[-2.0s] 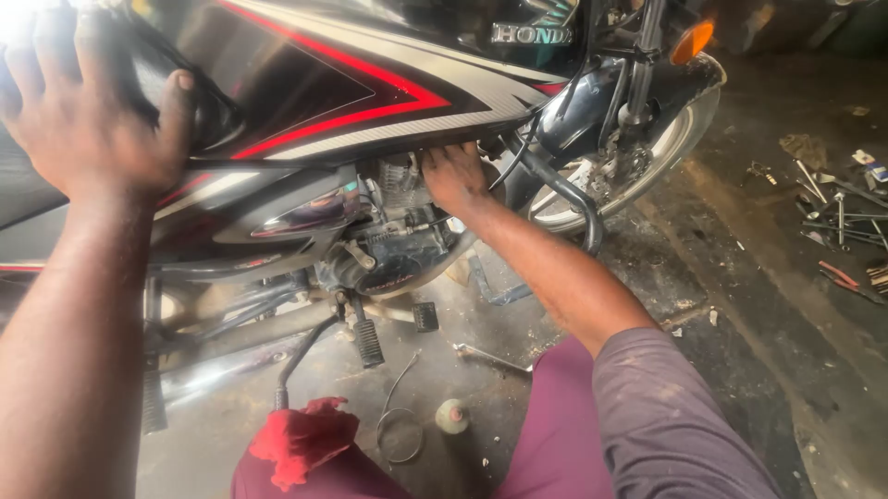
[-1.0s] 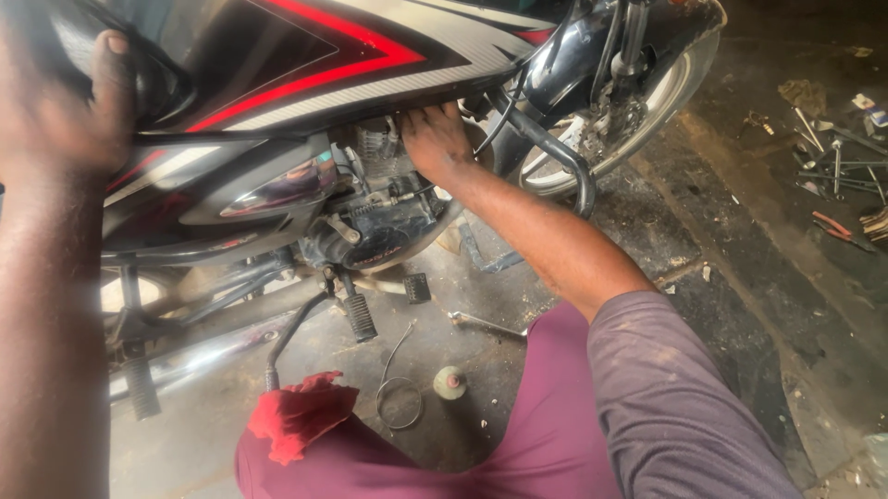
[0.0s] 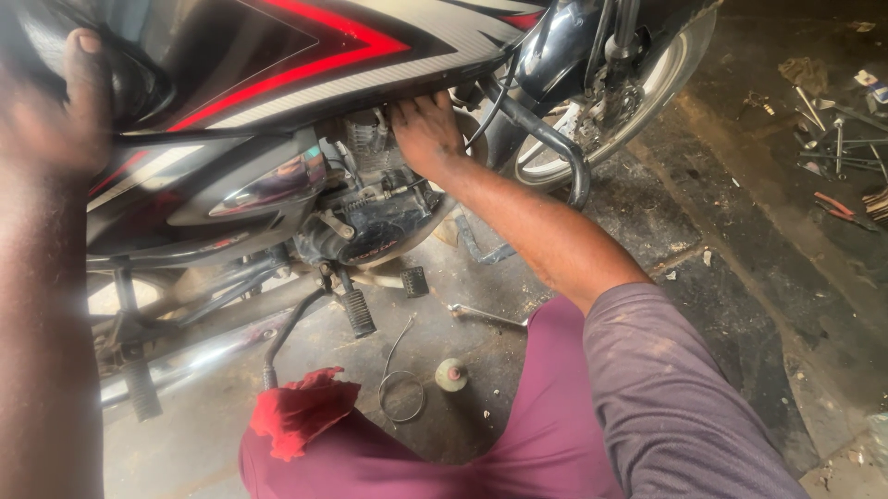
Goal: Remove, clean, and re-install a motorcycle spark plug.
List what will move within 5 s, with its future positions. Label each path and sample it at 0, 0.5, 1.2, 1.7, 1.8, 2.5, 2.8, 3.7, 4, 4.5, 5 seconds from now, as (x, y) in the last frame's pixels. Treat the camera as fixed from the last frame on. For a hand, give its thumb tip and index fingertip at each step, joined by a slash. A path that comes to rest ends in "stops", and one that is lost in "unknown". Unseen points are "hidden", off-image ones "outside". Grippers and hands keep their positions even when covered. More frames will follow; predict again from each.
left hand: (82, 82)/(64, 71) (75, 75)/(66, 64) (74, 80)/(21, 44) (75, 71)/(24, 32) (77, 76)/(59, 61) (74, 73)/(45, 44) (75, 71)/outside (93, 52)/outside (90, 77)/outside (91, 78)/outside (405, 185)/(389, 140)

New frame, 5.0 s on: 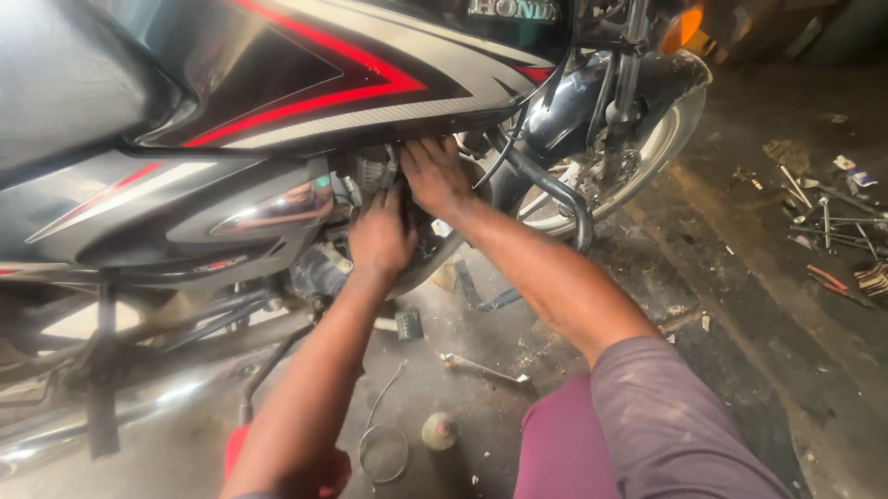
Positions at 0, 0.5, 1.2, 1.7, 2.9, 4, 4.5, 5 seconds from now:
left hand: (410, 225)/(397, 181) (408, 214)/(384, 172) (388, 199)/(358, 169) stops
right hand: (411, 167)/(404, 148) (399, 161)/(407, 146) (398, 160)/(400, 143) (408, 162)/(402, 139) (396, 154)/(404, 138) (398, 150)/(401, 134) (398, 155)/(399, 136) (391, 147)/(400, 143)

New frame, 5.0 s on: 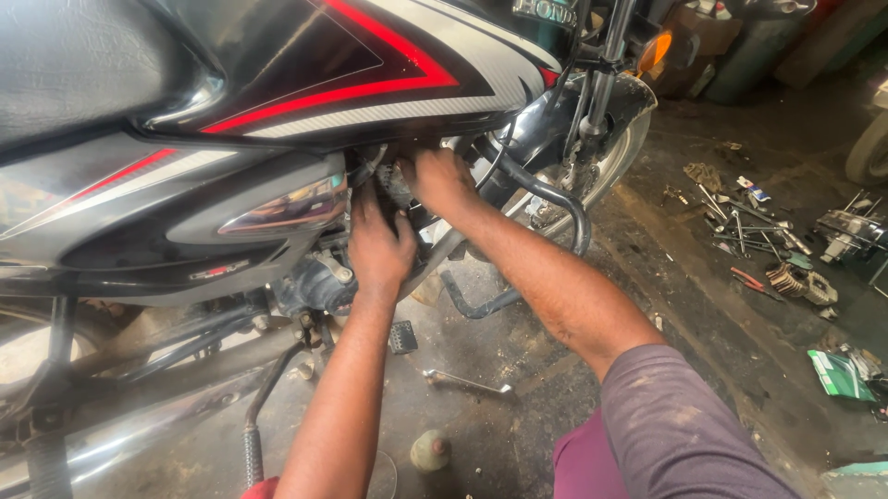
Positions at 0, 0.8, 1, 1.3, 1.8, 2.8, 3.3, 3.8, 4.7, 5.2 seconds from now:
spark plug: hidden hidden (408, 168) (455, 200) (484, 283) (495, 384) (499, 358) (456, 390) (461, 385) (528, 422)
red cloth rag: (261, 491) (261, 491) (261, 491) (261, 491) (261, 491) (471, 351) (350, 436) (306, 489) stops
plastic squeeze bottle with red nozzle: (430, 450) (430, 450) (430, 450) (430, 450) (430, 450) (430, 450) (430, 450) (430, 450) (513, 401) (589, 365)
left hand: (400, 216)/(365, 178) (399, 217)/(363, 178) (398, 219)/(362, 181) (386, 223)/(360, 193) outside (475, 385)/(465, 361) (377, 404)/(359, 403) (466, 408)/(451, 373) (469, 391)/(463, 378) (532, 433)/(528, 417)
right hand: (401, 162)/(407, 158) (405, 171)/(405, 157) (416, 174)/(413, 158) (471, 211)/(473, 197) (514, 285)/(504, 279) (493, 392)/(495, 377) (511, 367)/(510, 356) (469, 399)/(470, 384) (503, 387)/(505, 411) (599, 387)/(566, 388)

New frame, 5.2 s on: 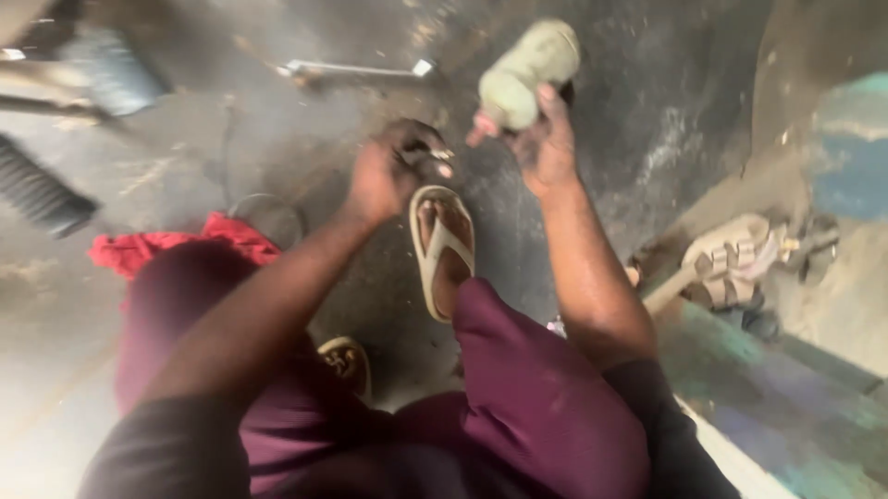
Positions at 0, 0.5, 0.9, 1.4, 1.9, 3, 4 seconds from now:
spark plug: (438, 154) (452, 141) (456, 140) (344, 151) (195, 200) (302, 118) (386, 137)
plastic squeeze bottle with red nozzle: (527, 76) (558, 86) (561, 91) (501, 148) (508, 121) stops
thin coiled wire cable: (264, 220) (264, 220) (264, 220) (264, 220) (264, 220) hidden (494, 222)
left hand: (445, 168)/(438, 147) (465, 155)/(451, 137) (472, 153)/(457, 138) (361, 158)/(347, 142) (213, 204)/(187, 191) (321, 139)/(298, 102) (355, 167)/(371, 116)
right hand: (550, 91)/(501, 87) (552, 107)/(609, 81) (544, 114)/(619, 86) (501, 156)/(522, 120) (304, 157)/(286, 130) (393, 105)/(385, 83) (420, 143)/(423, 126)

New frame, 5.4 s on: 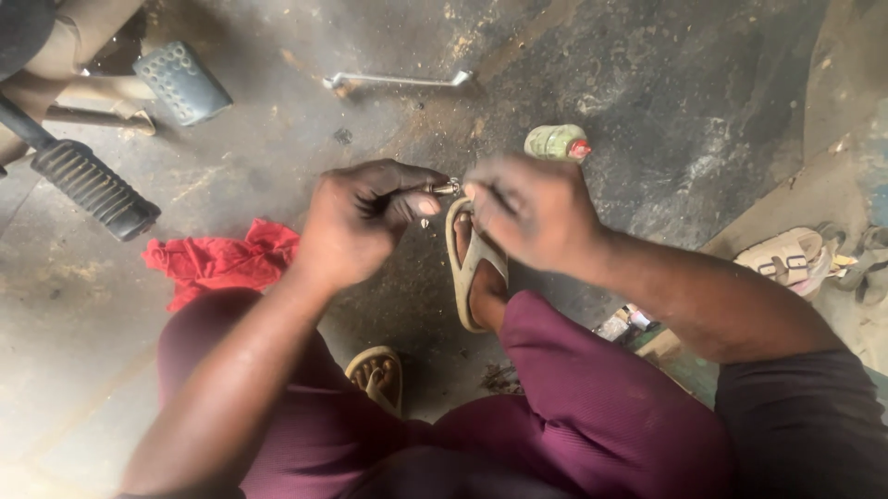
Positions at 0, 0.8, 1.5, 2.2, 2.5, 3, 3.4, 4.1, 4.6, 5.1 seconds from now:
spark plug: (443, 187) (436, 181) (431, 175) (430, 175) (420, 192) (428, 196) (429, 192) (414, 194) (411, 194) (407, 199)
thin coiled wire cable: hidden hidden (505, 299) hidden hidden hidden (481, 263) (465, 280) (465, 291) hidden
left hand: (434, 205)/(438, 183) (433, 201)/(433, 176) (436, 189)/(415, 177) (426, 194)/(428, 179) (404, 195)/(424, 183) (410, 200)/(430, 186) (422, 213)/(421, 188) (419, 207)/(407, 190) (413, 212)/(408, 192) (406, 212)/(402, 193)
right hand: (475, 190)/(476, 183) (468, 177)/(463, 175) (453, 190)/(458, 198) (460, 194)/(457, 192) (478, 186)/(474, 175) (458, 211)/(457, 198) (465, 202)/(460, 190) (451, 201)/(447, 197) (446, 201)/(440, 192) (442, 206)/(438, 198)

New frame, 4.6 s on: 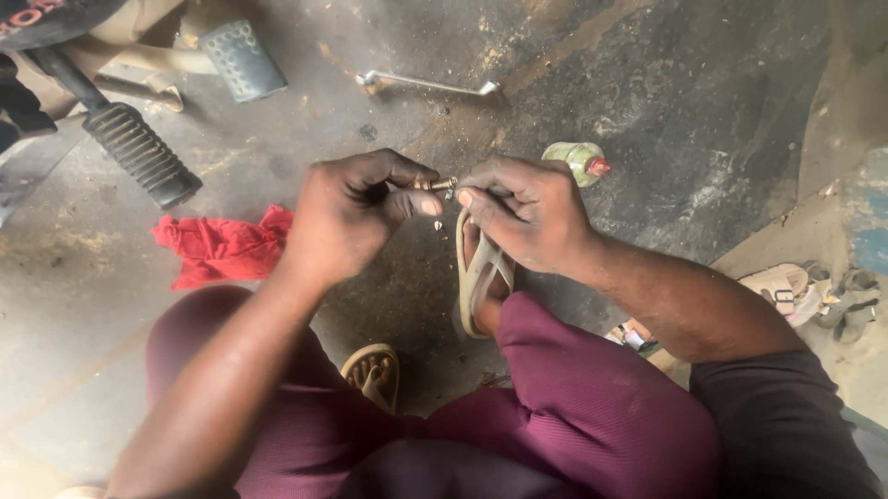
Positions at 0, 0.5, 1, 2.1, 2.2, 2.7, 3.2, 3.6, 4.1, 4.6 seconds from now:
spark plug: (437, 184) (432, 188) (428, 192) (406, 212) (390, 224) (290, 208) (251, 259) (330, 350) (489, 154) hidden
red cloth rag: (225, 247) (225, 247) (225, 247) (225, 247) (225, 247) (225, 247) (172, 254) (335, 193) (602, 46) (562, 148)
thin coiled wire cable: (480, 284) hidden hidden (513, 263) (528, 219) (460, 207) (460, 207) (460, 207) hidden hidden
left hand: (437, 201)/(433, 183) (431, 201)/(427, 183) (431, 208)/(420, 184) (391, 217)/(388, 196) (343, 208)/(351, 195) (287, 219)/(283, 212) (258, 283)/(255, 249) (318, 344)/(335, 324) (477, 180)/(470, 90) (485, 216)/(485, 164)
right hand: (469, 195)/(465, 186) (463, 200)/(461, 192) (458, 204)/(455, 196) (512, 176)/(510, 174) (527, 169)/(528, 160) (441, 117)/(443, 76) (284, 273)/(278, 254) (442, 194)/(423, 189) (552, 176)/(558, 129) (537, 174)/(532, 137)

